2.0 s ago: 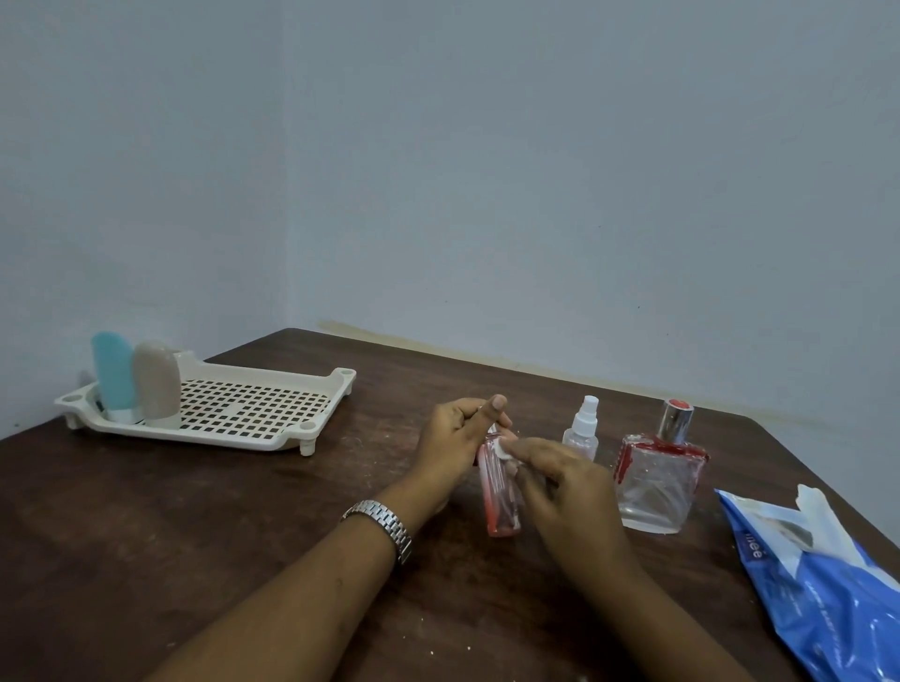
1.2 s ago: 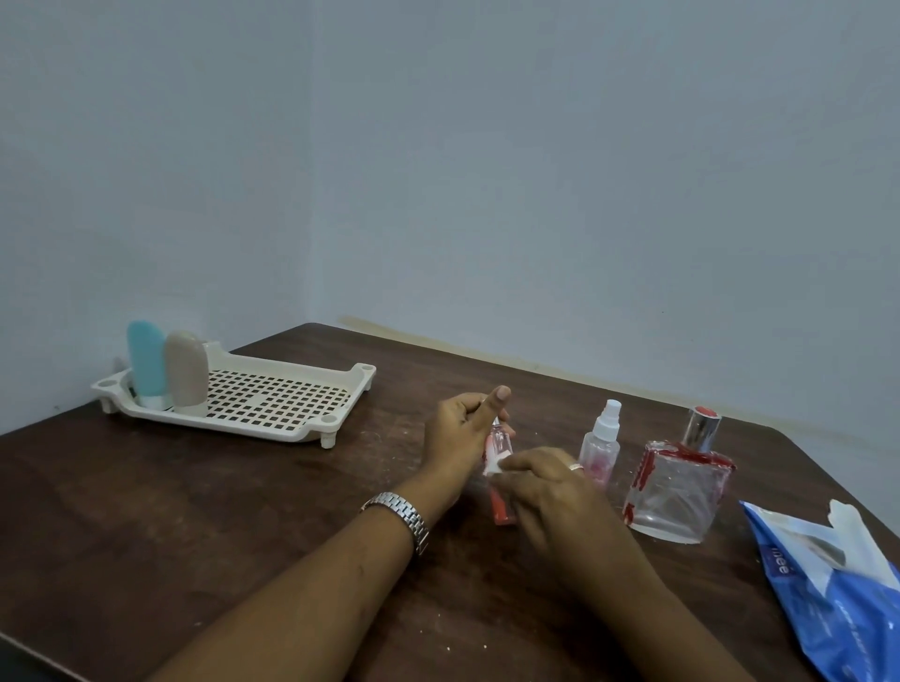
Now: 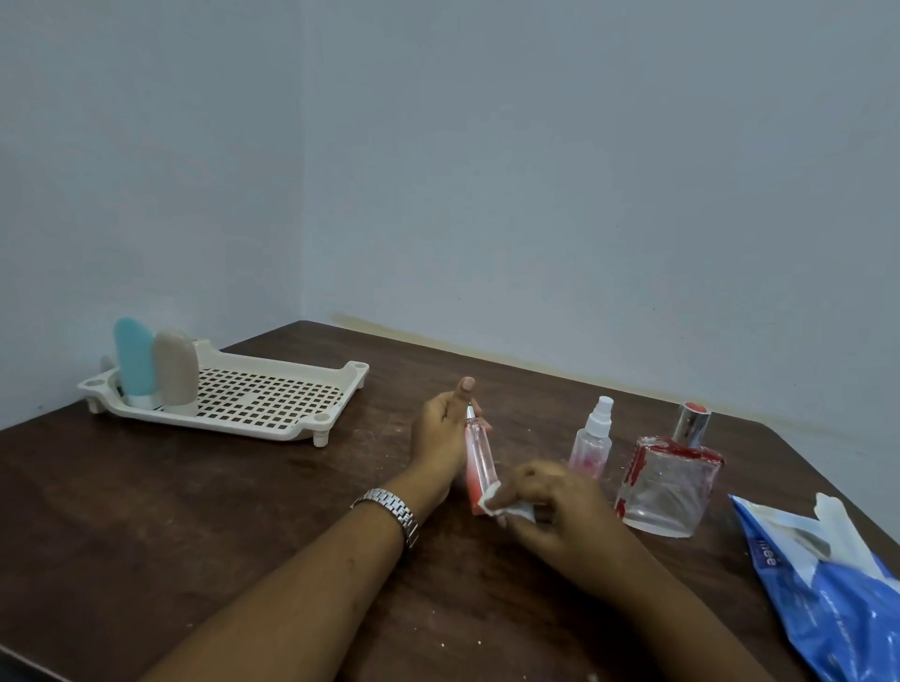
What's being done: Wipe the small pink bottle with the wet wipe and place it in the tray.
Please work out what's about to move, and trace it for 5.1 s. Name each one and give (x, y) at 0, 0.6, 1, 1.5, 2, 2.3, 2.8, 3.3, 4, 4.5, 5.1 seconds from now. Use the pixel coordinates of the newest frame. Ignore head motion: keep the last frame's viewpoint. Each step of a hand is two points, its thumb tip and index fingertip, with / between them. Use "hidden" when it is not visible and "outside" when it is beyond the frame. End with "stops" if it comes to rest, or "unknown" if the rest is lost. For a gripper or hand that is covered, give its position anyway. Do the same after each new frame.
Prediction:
small pink perfume bottle with silver nozzle: (480, 463) (475, 462) (491, 473) (487, 479) (493, 482) (497, 480) (503, 483) (504, 485) (505, 484) (507, 480) (516, 478)
white wet wipe: (499, 502) (523, 499) (535, 453) (499, 459) (504, 446) (525, 456) (516, 442) (531, 457) (554, 457) (542, 466) (564, 473)
left hand: (470, 375)/(478, 411) (458, 372)/(469, 408) (489, 377)/(504, 418) (477, 376)/(504, 429) (475, 373)/(517, 436) (485, 376)/(527, 435) (494, 374)/(546, 428) (506, 378)/(556, 423) (521, 386)/(551, 422) (511, 378)/(545, 434) (543, 405)/(550, 429)
right hand: (497, 512)/(478, 504) (516, 502)/(498, 493) (530, 453)/(526, 433) (520, 478)/(488, 448) (523, 463)/(497, 435) (532, 465)/(515, 433) (529, 457)/(508, 428) (524, 453)/(503, 434) (534, 446)/(522, 436) (521, 457)/(510, 438) (539, 449)/(527, 429)

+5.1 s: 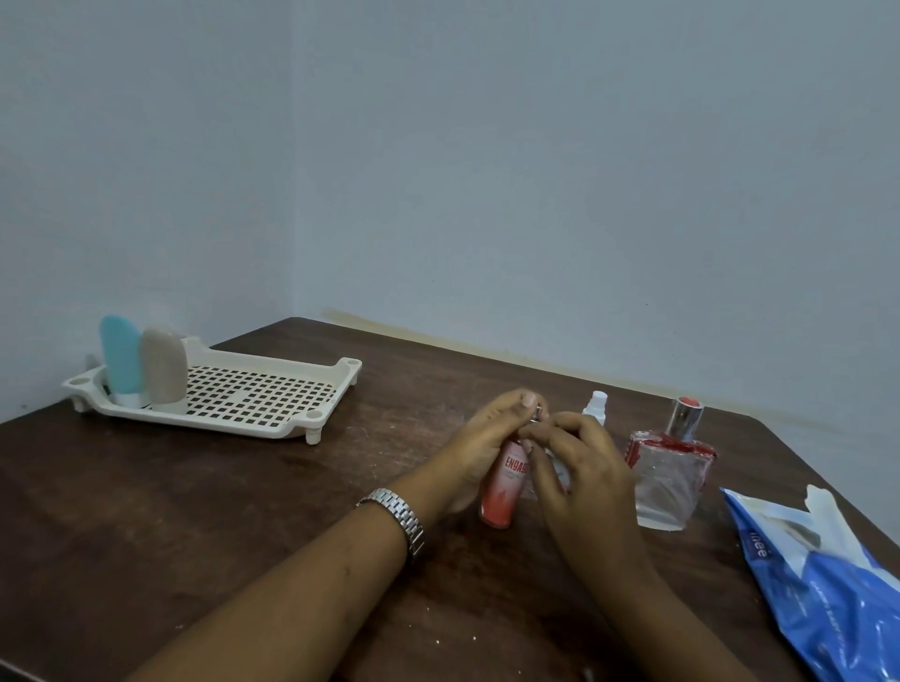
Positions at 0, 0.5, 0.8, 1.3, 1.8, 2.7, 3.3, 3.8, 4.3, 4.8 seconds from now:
small pink perfume bottle with silver nozzle: (509, 474) (490, 455) (510, 456) (487, 425) (500, 442) (491, 446) (488, 433) (468, 416) (466, 415) (479, 419)
white wet wipe: (557, 468) (530, 492) (549, 462) (540, 465) (523, 445) hidden hidden (509, 463) (494, 455) (512, 446)
left hand: (536, 400)/(543, 424) (484, 379)/(494, 403) (503, 397)/(514, 402) (491, 375)/(483, 391) (486, 369)/(537, 399) (484, 375)/(533, 415) (491, 373)/(511, 403) (430, 361)/(450, 381) (433, 362)/(433, 378) (449, 370)/(453, 383)
right hand: (532, 445)/(520, 424) (504, 480)/(482, 473) (525, 452)/(514, 422) (503, 469)/(500, 435) (463, 502)/(503, 390) (467, 491)/(486, 417) (488, 478)/(475, 462) (478, 465)/(484, 424) (495, 456)/(495, 418) (513, 446)/(511, 435)

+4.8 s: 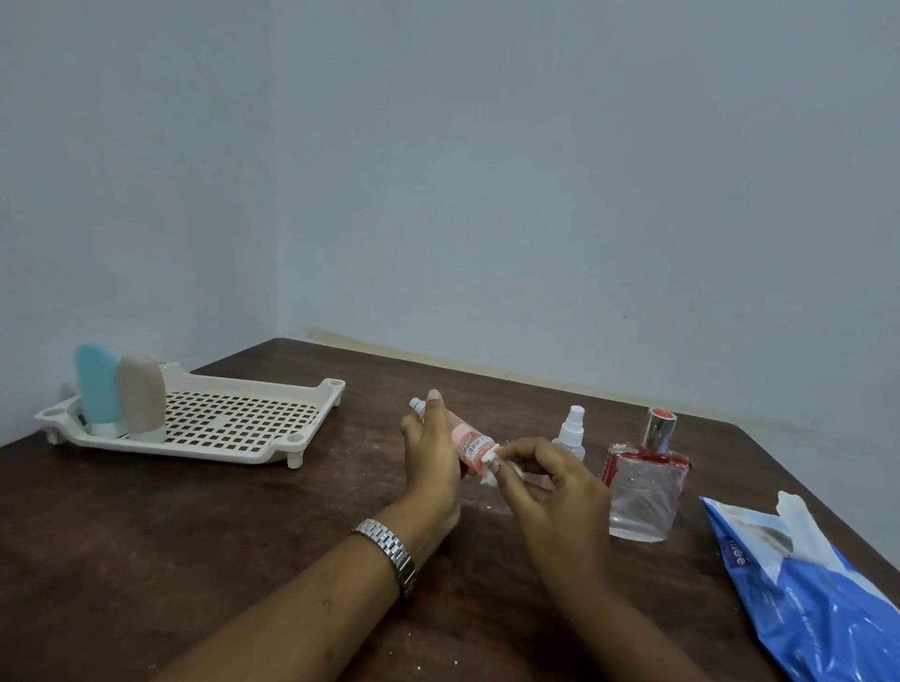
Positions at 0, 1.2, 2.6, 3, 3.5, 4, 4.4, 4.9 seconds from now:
small pink perfume bottle with silver nozzle: (463, 437) (466, 438) (521, 477) (491, 447) (510, 470) (495, 454) (502, 455) (508, 457)
white wet wipe: (494, 465) (483, 458) (547, 448) (495, 453) (533, 454) (512, 455) (519, 459) (522, 468)
left hand: (431, 390)/(436, 402) (438, 388)/(442, 407) (524, 416)/(559, 453) (453, 386)/(529, 421) (493, 405)/(548, 420) (476, 389)/(531, 411) (486, 399)/(524, 407) (488, 405)/(526, 405)
right hand: (495, 465)/(492, 454) (500, 468)/(488, 450) (552, 434)/(550, 425) (492, 473)/(477, 454) (535, 435)/(527, 414) (510, 457)/(507, 443) (520, 447)/(515, 427) (488, 468)/(485, 435)

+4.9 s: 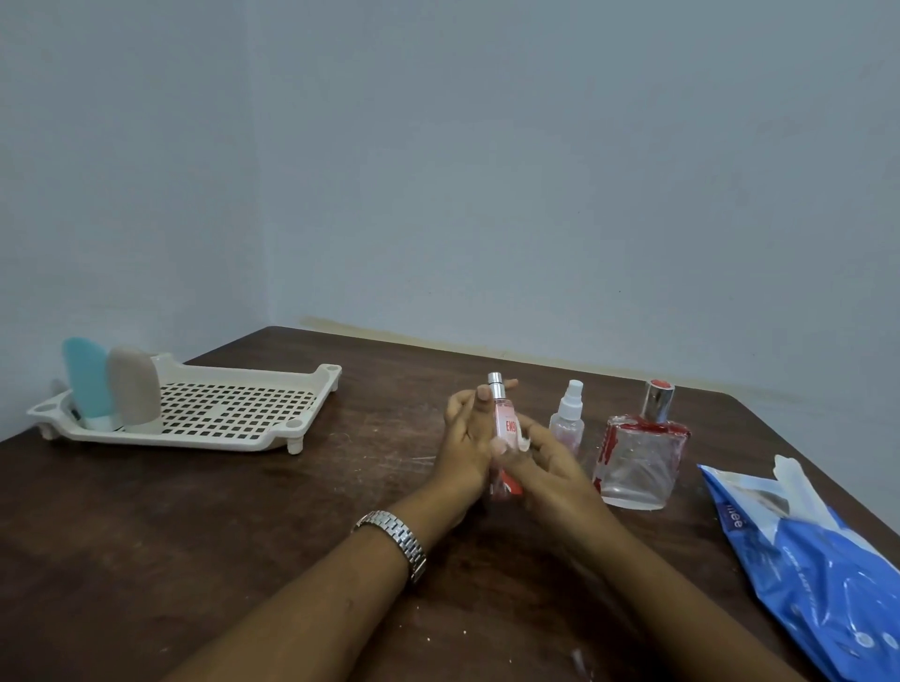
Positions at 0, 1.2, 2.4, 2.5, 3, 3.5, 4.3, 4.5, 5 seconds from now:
small pink perfume bottle with silver nozzle: (506, 432) (457, 450) (461, 424) (460, 424) (487, 472) (493, 487) (498, 490) (494, 483) (484, 472)
white wet wipe: (520, 442) (475, 463) (507, 460) (510, 459) (484, 447) (493, 464) (519, 416) (514, 435) (504, 478)
left hand: (484, 381)/(522, 381) (440, 358)/(491, 374) (391, 359)/(458, 359) (391, 356)/(458, 356) (485, 368)/(524, 376) (526, 395)/(517, 342) (539, 411)/(503, 339) (520, 404)/(492, 346) (508, 394)/(527, 372)
right hand: (487, 442)/(483, 411) (481, 465)/(469, 418) (501, 447)/(498, 443) (503, 445)/(498, 443) (491, 436)/(476, 404) (492, 441)/(498, 390) (504, 408)/(504, 405) (507, 409)/(492, 399) (499, 430)/(493, 436)

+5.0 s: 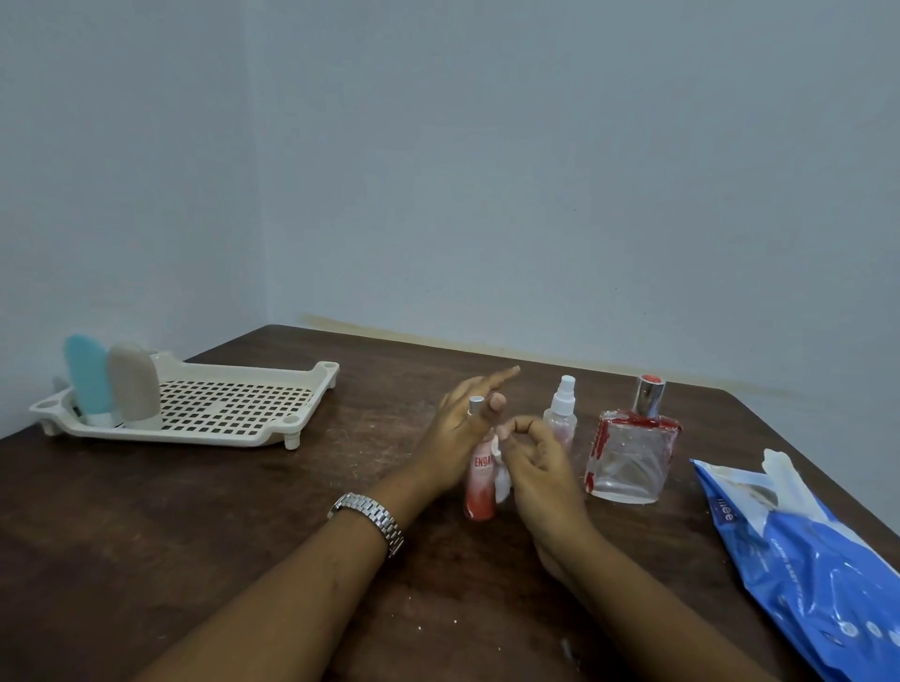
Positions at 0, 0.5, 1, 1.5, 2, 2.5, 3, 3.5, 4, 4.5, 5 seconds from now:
small pink perfume bottle with silver nozzle: (481, 467) (461, 438) (475, 411) (479, 418) (468, 421) (468, 407) (448, 398) (454, 404) (455, 402) (462, 409) (448, 417)
white wet wipe: (501, 472) (497, 450) (531, 436) (545, 442) (509, 438) (533, 431) (478, 440) (494, 433) (482, 436) (470, 444) (499, 474)
left hand: (503, 389)/(524, 368) (445, 353)/(489, 362) (426, 347)/(472, 354) (435, 355)/(482, 359) (434, 352)/(475, 354) (443, 343)/(476, 360) (424, 342)/(458, 387) (428, 349)/(454, 393) (439, 349)/(464, 395) (437, 354)/(469, 403) (435, 352)/(452, 395)
right hand: (495, 425)/(490, 431) (464, 449)/(468, 434) (513, 419)/(510, 420) (514, 423)/(520, 425) (483, 436)/(472, 431) (495, 421)/(507, 416) (484, 457)/(475, 410) (510, 439)/(505, 413) (496, 448)/(492, 402) (460, 474)/(474, 419) (485, 476)/(501, 464)

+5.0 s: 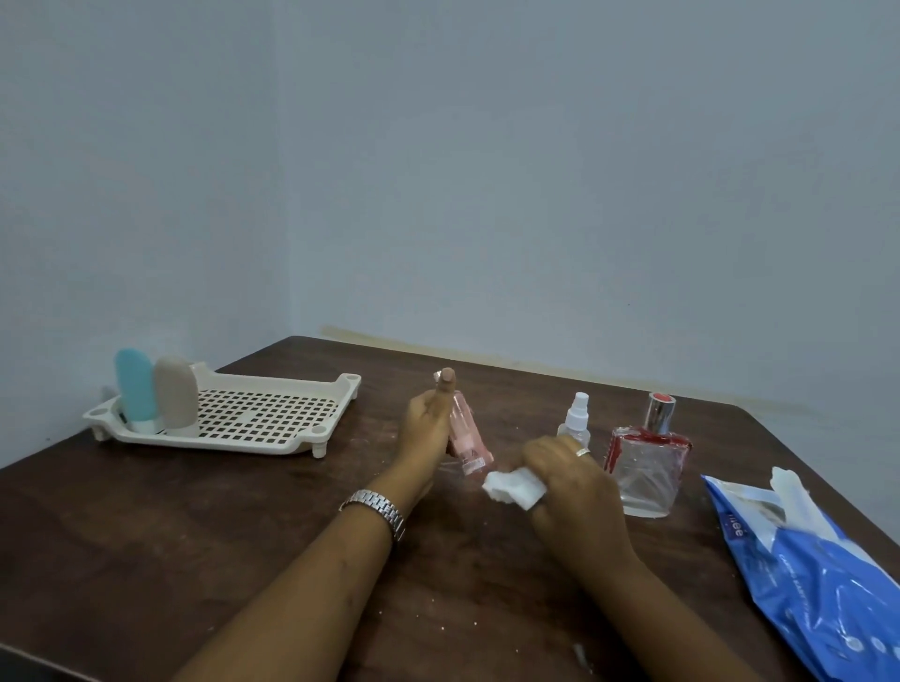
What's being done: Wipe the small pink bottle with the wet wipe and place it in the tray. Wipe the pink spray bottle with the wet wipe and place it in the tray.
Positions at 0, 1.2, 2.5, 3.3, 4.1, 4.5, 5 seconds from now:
small pink perfume bottle with silver nozzle: (464, 430) (213, 398) (225, 400) (214, 401) (222, 402) stops
white wet wipe: (513, 487) (304, 447) (304, 449) (305, 450) (547, 472) (602, 428) (586, 436)
pink spray bottle with white pump: (575, 425) (575, 425) (575, 425) (575, 425) (575, 425) (592, 453) (525, 451)
left hand: (452, 367)/(468, 409) (245, 357)/(230, 349) (254, 353)/(219, 344) (256, 353)/(201, 345) (537, 384)/(542, 364) (569, 418)/(590, 402) (511, 399)/(524, 400)
right hand: (500, 488)/(515, 477) (281, 446)/(294, 443) (281, 449)/(293, 444) (284, 449)/(293, 444) (540, 461)/(529, 461) (581, 426)/(588, 408) (560, 425)/(565, 433)

